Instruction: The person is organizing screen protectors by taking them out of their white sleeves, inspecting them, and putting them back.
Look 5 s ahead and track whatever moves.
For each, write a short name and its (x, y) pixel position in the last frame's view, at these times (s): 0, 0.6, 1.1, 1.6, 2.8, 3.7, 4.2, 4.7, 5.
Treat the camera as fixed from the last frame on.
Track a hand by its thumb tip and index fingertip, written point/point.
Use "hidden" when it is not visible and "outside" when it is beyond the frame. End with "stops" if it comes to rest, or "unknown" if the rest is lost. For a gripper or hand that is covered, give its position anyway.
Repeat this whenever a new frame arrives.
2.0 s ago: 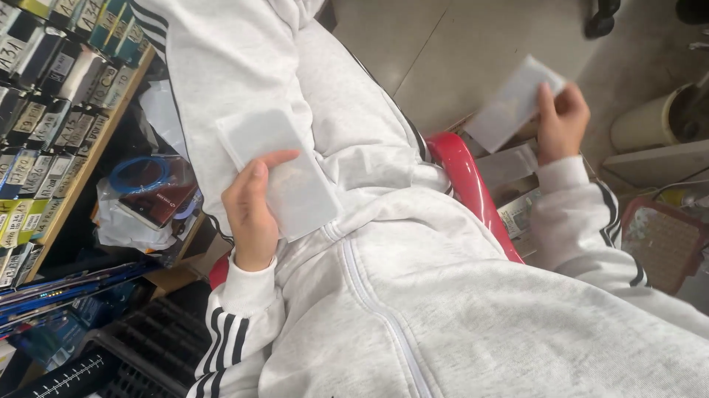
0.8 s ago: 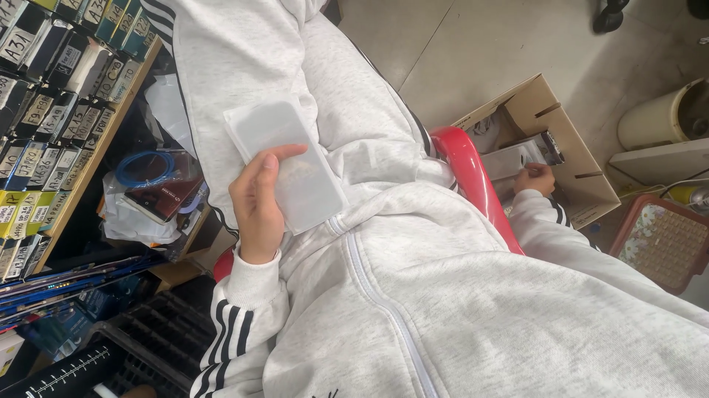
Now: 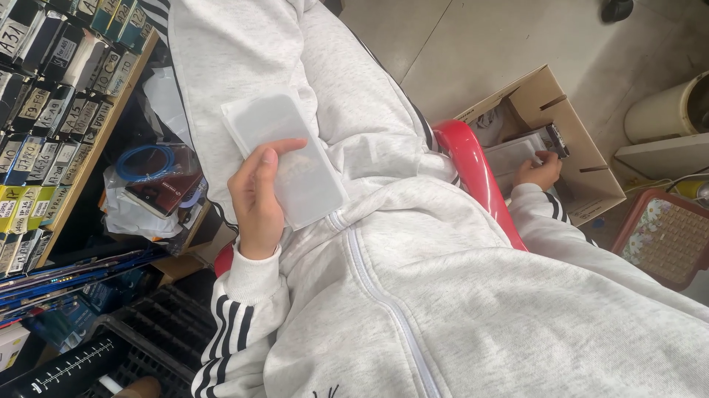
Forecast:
stack of sleeved screen protectors: (285, 159) (282, 165) (278, 164) (271, 179) (264, 174) (253, 177) (265, 174) (249, 174) (243, 178)
white sleeve: hidden hidden (284, 160) (298, 128) (287, 159) (274, 156) (291, 156) (271, 158) (265, 162)
black screen protector with gold logo: hidden hidden hidden (297, 126) (286, 158) outside (289, 86) (261, 81) (263, 83)
left hand: (266, 151)/(301, 143) (277, 159)/(294, 137) (282, 157)/(291, 140) (272, 157)/(242, 113) (281, 153)/(290, 155) (260, 148)/(281, 149) (270, 154)/(284, 148) (247, 146)/(270, 140) (241, 143)/(270, 152)
right hand: (532, 162)/(539, 155) outside (272, 87)/(258, 79) (306, 54)/(297, 34) (275, 91)/(281, 107) outside (294, 36)/(297, 64) (272, 109)/(224, 95) (278, 105)/(232, 100)

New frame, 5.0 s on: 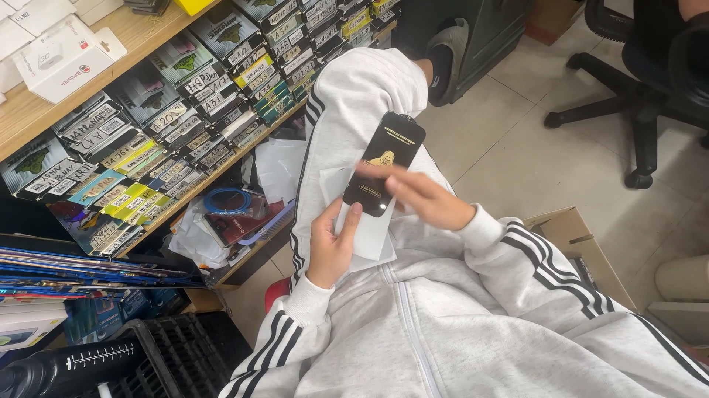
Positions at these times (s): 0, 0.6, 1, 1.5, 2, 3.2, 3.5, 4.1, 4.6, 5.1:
black screen protector with gold logo: (384, 164) (385, 164) (383, 164) (385, 167) (382, 164) (368, 152) (368, 154) (387, 166) stops
left hand: (359, 196)/(372, 207) (359, 197)/(370, 207) (357, 198)/(371, 203) (365, 198)/(375, 208) (356, 201)/(368, 213) (346, 197)/(359, 199) (346, 195)/(361, 203) (362, 202)/(373, 212) (363, 199)/(376, 197) (361, 201)/(372, 205)
right hand: (390, 178)/(357, 169) (378, 194)/(346, 189) (386, 174)/(365, 146) (408, 155)/(402, 114) (387, 184)/(362, 156) (384, 214)/(352, 203) (388, 202)/(361, 204) (394, 182)/(374, 145) (398, 171)/(382, 132) (378, 213)/(347, 193)

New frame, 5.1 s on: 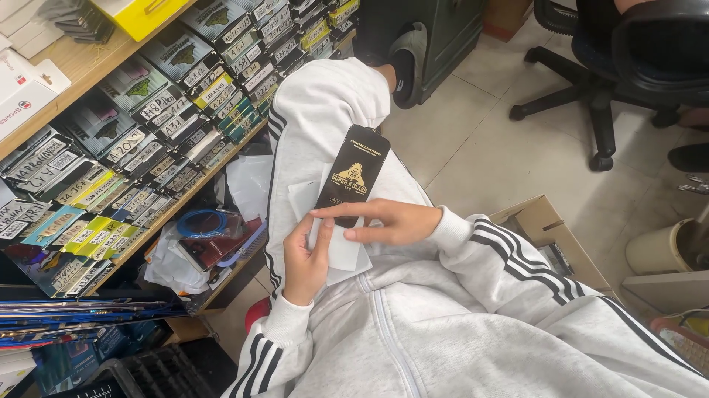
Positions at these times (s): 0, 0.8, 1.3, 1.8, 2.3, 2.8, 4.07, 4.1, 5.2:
black screen protector with gold logo: (352, 177) (349, 175) (337, 172) (338, 171) (332, 164) (347, 174) (354, 173) (355, 173) (335, 167)
left hand: (327, 215)/(340, 217) (326, 211)/(337, 225) (318, 215)/(334, 221) (322, 213)/(336, 213) (313, 211)/(326, 210) (326, 217)/(321, 241) (328, 219)/(339, 213) (328, 221)/(338, 215) (314, 213)/(327, 224)
right hand: (344, 225)/(312, 208) (348, 229)/(317, 211) (361, 189)/(340, 150) (372, 164)/(356, 126) (357, 235)/(328, 229) (370, 164)/(366, 117) (350, 216)/(319, 201) (352, 211)/(323, 196) (358, 199)/(330, 169)

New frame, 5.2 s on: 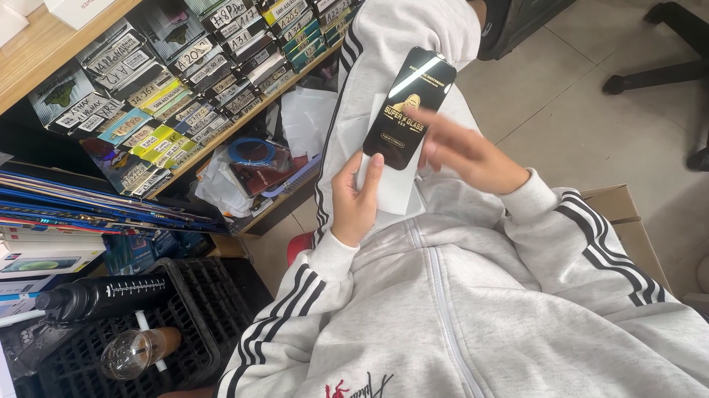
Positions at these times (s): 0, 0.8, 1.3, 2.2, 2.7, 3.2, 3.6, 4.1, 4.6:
stack of sleeved screen protectors: (374, 171) (381, 175) (382, 176) (382, 175) (384, 176) (382, 175) (387, 177) stops
white sleeve: (393, 164) (403, 170) (405, 170) (405, 171) (406, 172) (404, 170) (406, 172) (404, 185) (407, 187)
black screen protector with gold logo: (410, 108) (422, 117) (429, 119) (429, 119) (432, 122) (430, 118) (438, 122) (459, 105) (459, 98)
left hand: (377, 156)/(388, 171) (390, 163)/(395, 176) (388, 165)/(397, 169) (390, 165)/(399, 169) (398, 159)/(409, 162) (388, 167)/(397, 169) (391, 157)/(413, 156) (395, 164)/(397, 187) (395, 165)/(386, 191)
right hand: (429, 149)/(405, 110) (448, 113)/(461, 52) (424, 157)/(396, 135) (433, 141)/(421, 90) (414, 184)/(380, 156) (462, 107)/(487, 54) (458, 105)/(445, 115) (484, 90)/(469, 89) (490, 92)/(476, 90)

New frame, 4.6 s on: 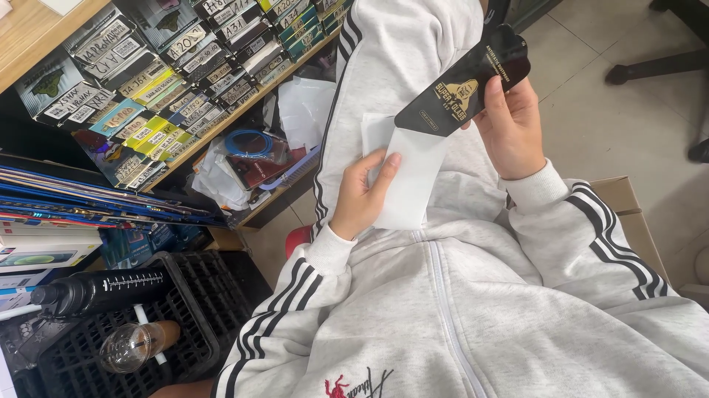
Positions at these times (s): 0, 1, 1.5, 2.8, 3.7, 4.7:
stack of sleeved screen protectors: (388, 169) (384, 167) (382, 169) (400, 172) (405, 168) (401, 177)
white sleeve: (408, 179) (411, 184) (403, 180) (588, 238) (584, 244) hidden
black screen protector with gold logo: (462, 87) (424, 135) (405, 172) (588, 238) (584, 244) hidden
left hand: (396, 157)/(386, 183) (393, 163)/(403, 169) (391, 155)/(404, 162) (396, 158)/(413, 158) stops
right hand: (494, 80)/(479, 78) (445, 108)/(437, 72) (424, 135)/(403, 111) (636, 229)/(633, 233) (620, 253)/(620, 256) (599, 210)/(606, 211)

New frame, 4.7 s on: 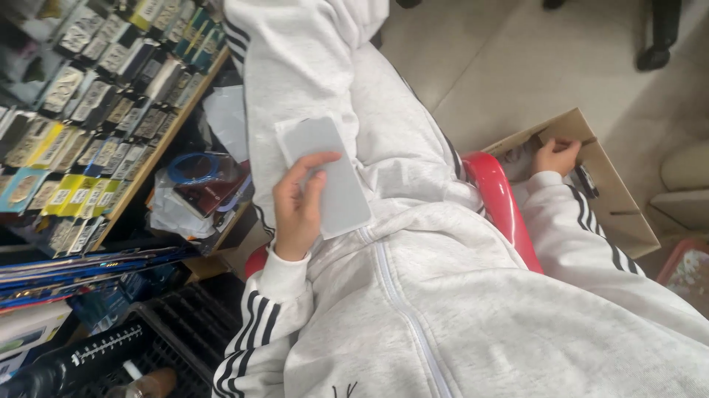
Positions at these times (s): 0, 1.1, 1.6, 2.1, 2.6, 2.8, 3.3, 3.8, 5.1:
stack of sleeved screen protectors: (325, 177) (303, 177) (312, 160) (305, 166) (308, 163) (299, 171) (301, 169) (302, 163) (296, 164)
white sleeve: hidden (350, 142) (334, 176) (339, 179) (342, 181) (341, 185) (341, 177) (343, 174) (331, 167)
black screen protector with gold logo: hidden (350, 142) (334, 176) (339, 179) (342, 181) (341, 185) (348, 146) (345, 131) (384, 49)
left hand: (320, 170)/(337, 155) (310, 171)/(313, 140) (299, 169)/(332, 183) (327, 173)/(341, 184) (324, 169)/(337, 184) (341, 184)/(336, 195) (347, 179)/(347, 177) (340, 175)/(344, 173) (320, 169)/(336, 155)
right hand: (556, 140)/(563, 139) (374, 80)/(364, 88) (339, 125)/(338, 118) (333, 125)/(330, 118) (337, 125)/(335, 136) (339, 122)/(339, 130) (360, 83)/(356, 96) (355, 73)/(354, 96) (405, 24)/(387, 58)

